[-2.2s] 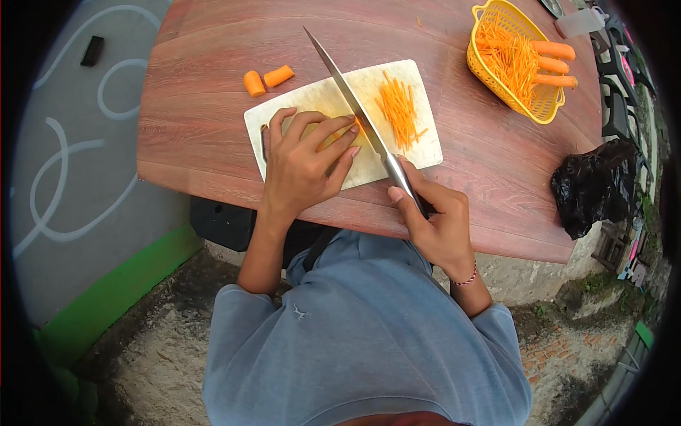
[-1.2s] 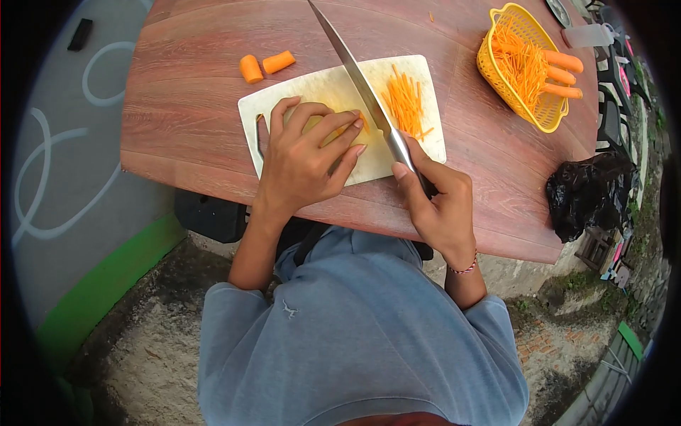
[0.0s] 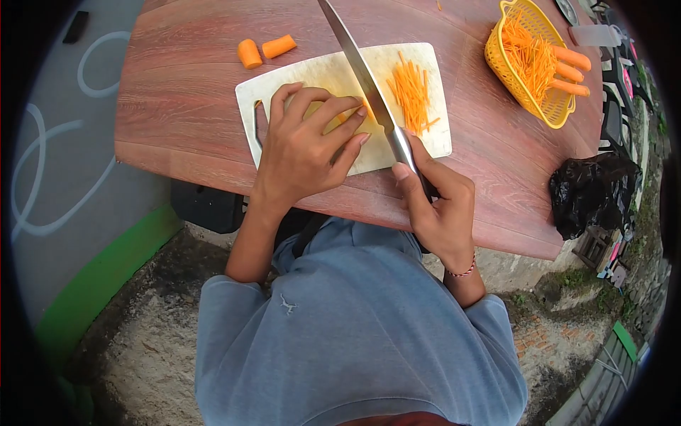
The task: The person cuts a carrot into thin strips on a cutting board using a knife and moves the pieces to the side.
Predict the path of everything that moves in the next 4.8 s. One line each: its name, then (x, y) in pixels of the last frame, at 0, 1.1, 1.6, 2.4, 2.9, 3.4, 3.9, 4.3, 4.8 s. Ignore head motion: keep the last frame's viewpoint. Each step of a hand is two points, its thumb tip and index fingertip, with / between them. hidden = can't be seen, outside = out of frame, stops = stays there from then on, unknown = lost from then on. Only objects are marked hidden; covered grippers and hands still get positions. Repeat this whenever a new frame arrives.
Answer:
large steel kitchen knife: (376, 98) (376, 93) (370, 100) (364, 97) (391, 102) (391, 93) (373, 122) (409, 101) (385, 106)
flat carrot slice: (364, 108) (364, 108) (363, 108) (366, 110) (367, 108) (341, 115) (342, 120) (372, 115) (370, 111)
left hand: (353, 136)/(361, 114) (359, 135)/(357, 117) (358, 138)/(357, 118) (358, 136)/(358, 117) (356, 136)/(367, 112) (338, 128)/(330, 109) (338, 125)/(330, 114) (367, 122)/(364, 109) (359, 127)/(362, 116)
right hand: (395, 171)/(401, 140) (392, 156)/(398, 127) (390, 171)/(397, 136) (380, 151)/(386, 117) (408, 170)/(414, 139) (408, 158)/(414, 131) (403, 202)/(406, 169) (424, 170)/(428, 137) (402, 177)/(407, 148)

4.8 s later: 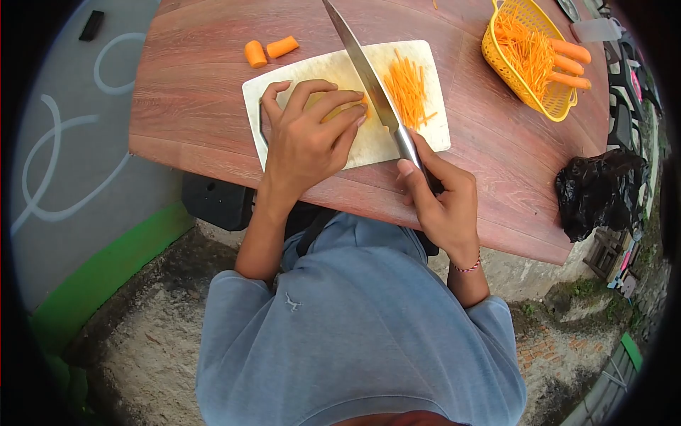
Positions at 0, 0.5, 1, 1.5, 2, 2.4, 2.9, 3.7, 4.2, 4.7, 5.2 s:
large steel kitchen knife: (381, 100) (374, 107) (365, 83) (371, 102) (363, 91) (376, 91) (369, 106) (371, 94) (393, 85) (379, 96) (373, 100)
flat carrot slice: hidden hidden hidden hidden hidden hidden hidden hidden (341, 136) (346, 131) (351, 112)
left hand: (356, 121)/(359, 110) (358, 128)/(359, 117) (358, 128)/(361, 114) (360, 127)/(357, 114) (360, 127)/(357, 116) (360, 128)/(356, 115) (360, 129)/(357, 116) (354, 129)/(355, 118) (331, 142)/(330, 137) (328, 138)/(338, 130) (339, 124)/(340, 108)
right hand: (398, 169)/(404, 141) (392, 181)/(401, 145) (380, 142)/(390, 108) (388, 168)/(396, 134) (376, 149)/(387, 114) (390, 154)/(398, 122) (384, 172)/(394, 135) (387, 159)/(397, 126) (403, 145)/(412, 118) (396, 164)/(406, 128) (394, 165)/(400, 133)

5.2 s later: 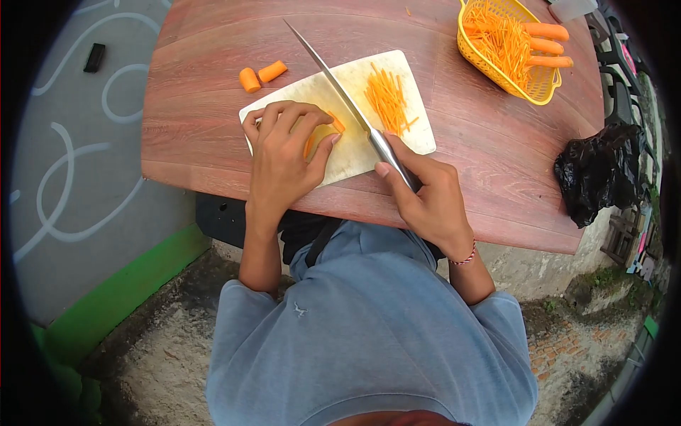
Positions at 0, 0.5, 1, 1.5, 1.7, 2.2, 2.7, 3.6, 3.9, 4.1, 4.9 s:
large steel kitchen knife: (355, 111) (341, 114) (343, 120) (329, 106) (349, 108) (342, 117) (331, 106) (342, 122) (329, 104) (344, 106) (336, 117)
right hand: (381, 168)/(385, 138) (368, 171)/(371, 141) (368, 179)/(371, 144) (351, 159)/(355, 126) (369, 162)/(374, 133) (365, 174)/(369, 141) (348, 153)/(354, 121) (360, 179)/(364, 145) (344, 148)/(351, 116) (361, 158)/(366, 128) (358, 176)/(363, 142)

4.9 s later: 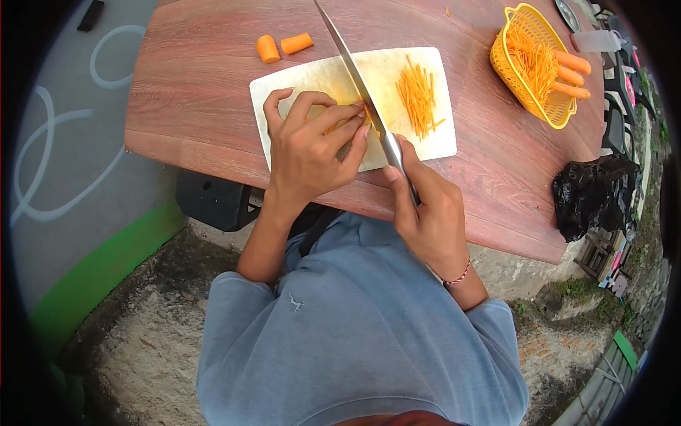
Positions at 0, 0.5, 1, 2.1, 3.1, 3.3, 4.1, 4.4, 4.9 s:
large steel kitchen knife: (369, 106) (381, 89) (371, 108) (368, 103) (380, 99) (392, 103) (383, 111) (375, 109) (406, 98)
left hand: (359, 128)/(361, 119) (361, 129)/(358, 121) (361, 130)/(360, 120) (338, 123)/(351, 101) (422, 156)/(415, 114) (413, 141)/(401, 92) (318, 138)/(324, 114) (317, 144)/(314, 128) (316, 140)/(316, 130)
right hand: (386, 173)/(395, 137) (398, 150)/(404, 123) (390, 179)/(397, 144) (391, 174)/(395, 142) (408, 189)/(414, 153) (412, 188)/(421, 150) (411, 184)/(415, 148) (404, 185)/(409, 150) (421, 170)/(424, 144)

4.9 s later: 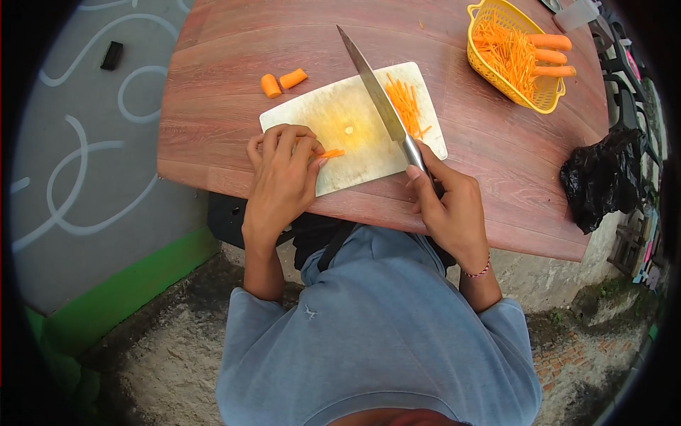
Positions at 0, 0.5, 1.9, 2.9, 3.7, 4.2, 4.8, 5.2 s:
large steel kitchen knife: (387, 112) (378, 119) (368, 115) (360, 126) (359, 104) (355, 118) (357, 89) (354, 110)
flat carrot slice: (318, 155) (339, 129) (355, 122) stops
left hand: (316, 159)/(315, 150) (321, 135)/(332, 126) (352, 139)/(344, 124) (349, 145)/(353, 129) (352, 148)/(353, 130) stops
right hand: (408, 174)/(412, 151) (403, 182)/(406, 150) (396, 182)/(400, 156) (382, 193)/(389, 155) (384, 169)/(389, 140) (372, 186)/(382, 150) (375, 146)/(383, 118) (378, 175)/(384, 142)

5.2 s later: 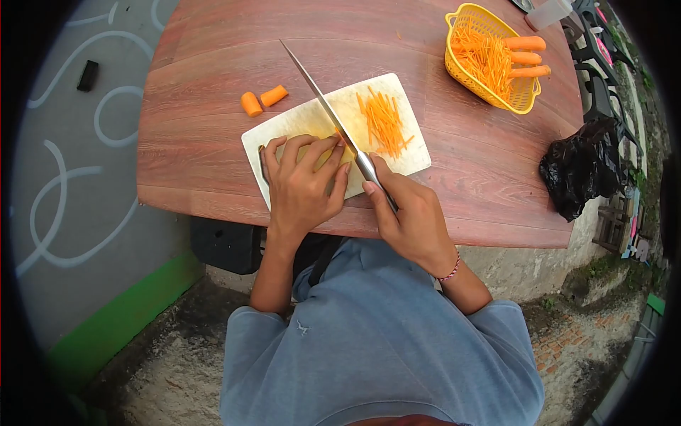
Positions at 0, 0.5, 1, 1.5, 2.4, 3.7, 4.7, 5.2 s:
large steel kitchen knife: (339, 126) (344, 140) (329, 118) (338, 123) (347, 109) (348, 127) (354, 148) (358, 137)
narrow carrot slice: hidden hidden hidden hidden hidden hidden (319, 148) (342, 141)
left hand: (341, 167)/(340, 146) (341, 166)/(337, 149) (339, 167)/(338, 154) (342, 165)/(338, 148) (344, 167)/(341, 148) (405, 178)/(392, 138) (318, 152)/(309, 147) (335, 161)/(327, 146)
right hand: (367, 189)/(371, 156) (370, 200)/(373, 166) (349, 166)/(354, 134) (369, 182)/(371, 151) (369, 156)/(374, 131) (399, 200)/(393, 169) (389, 201)/(388, 170) (386, 194)/(389, 167)

